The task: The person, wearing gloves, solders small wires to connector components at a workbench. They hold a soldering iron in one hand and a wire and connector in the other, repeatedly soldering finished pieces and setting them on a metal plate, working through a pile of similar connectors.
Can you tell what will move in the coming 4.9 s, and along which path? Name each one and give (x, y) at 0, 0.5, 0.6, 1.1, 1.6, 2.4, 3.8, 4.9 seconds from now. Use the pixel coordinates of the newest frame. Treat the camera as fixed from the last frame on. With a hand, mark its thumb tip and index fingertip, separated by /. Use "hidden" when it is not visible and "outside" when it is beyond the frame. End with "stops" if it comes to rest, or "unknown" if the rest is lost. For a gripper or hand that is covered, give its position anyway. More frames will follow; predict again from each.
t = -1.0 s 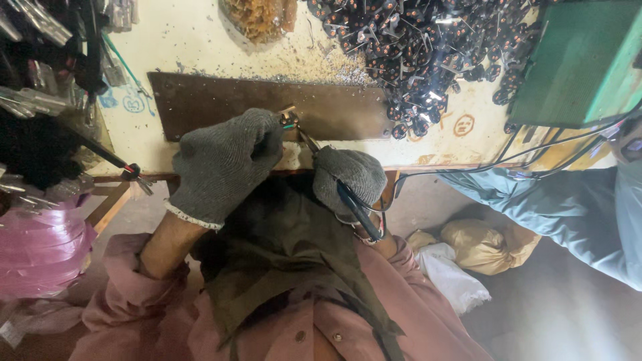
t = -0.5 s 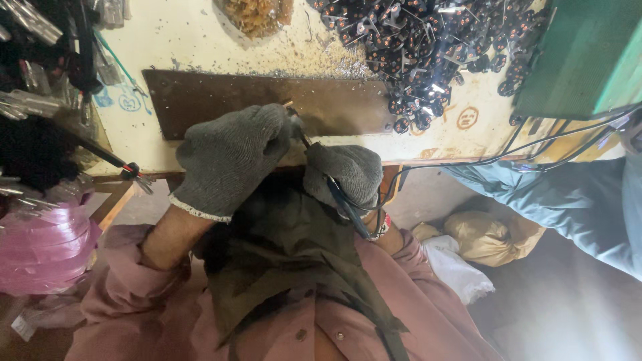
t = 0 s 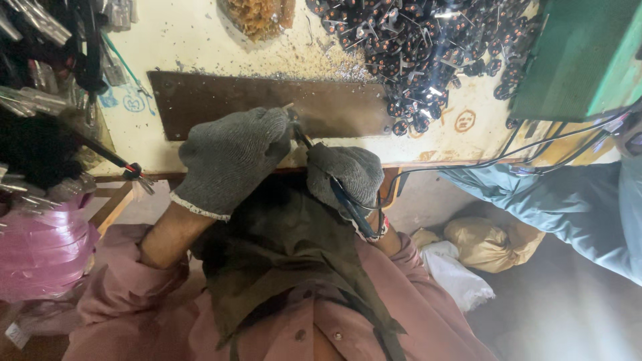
soldering iron with blue handle: (335, 186) (336, 184) (337, 182) (338, 173) (372, 172) (307, 168) (352, 160) (359, 160)
black cable with red and green wires: hidden hidden hidden hidden hidden (266, 136) (278, 143) (283, 138)
small round black connector: (291, 114) (290, 115) (290, 116) (290, 114) (284, 121) (285, 117) (278, 116) (287, 116)
left hand: (284, 133)/(282, 122) (285, 139)/(279, 131) (286, 142)/(280, 130) (285, 131)/(278, 128) (276, 125)/(268, 137) (280, 120)/(267, 123) (280, 158)/(278, 150) (294, 139)/(289, 140)
right hand: (311, 164)/(316, 155) (312, 170)/(322, 160) (314, 169)/(325, 160) (319, 158)/(328, 155) (340, 155)/(347, 159) (290, 170)/(288, 152) (308, 159)/(322, 139) (308, 145)/(337, 127)

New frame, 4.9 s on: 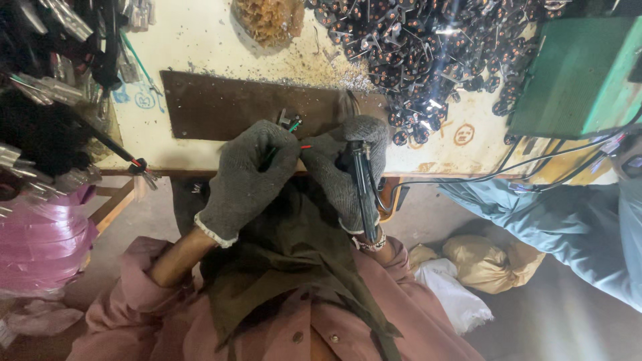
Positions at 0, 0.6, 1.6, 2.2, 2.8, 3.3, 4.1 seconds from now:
soldering iron with blue handle: (360, 168) (362, 169) (335, 163) (342, 189) (332, 195) (339, 192) (342, 188)
black cable with red and green wires: (287, 142) (235, 26) hidden (296, 130) stops
left hand: (297, 144)/(293, 145) (232, 30)/(229, 33) (288, 136)/(284, 130) (289, 128)/(282, 124) (290, 150)/(287, 133) (294, 134)/(285, 136) (292, 141)/(290, 130)
right hand: (310, 151)/(340, 135) (326, 137)/(329, 129) (301, 150)/(320, 128) (323, 175)/(327, 157) (307, 189)/(320, 171) (319, 178)/(327, 165) (330, 180)/(332, 166)

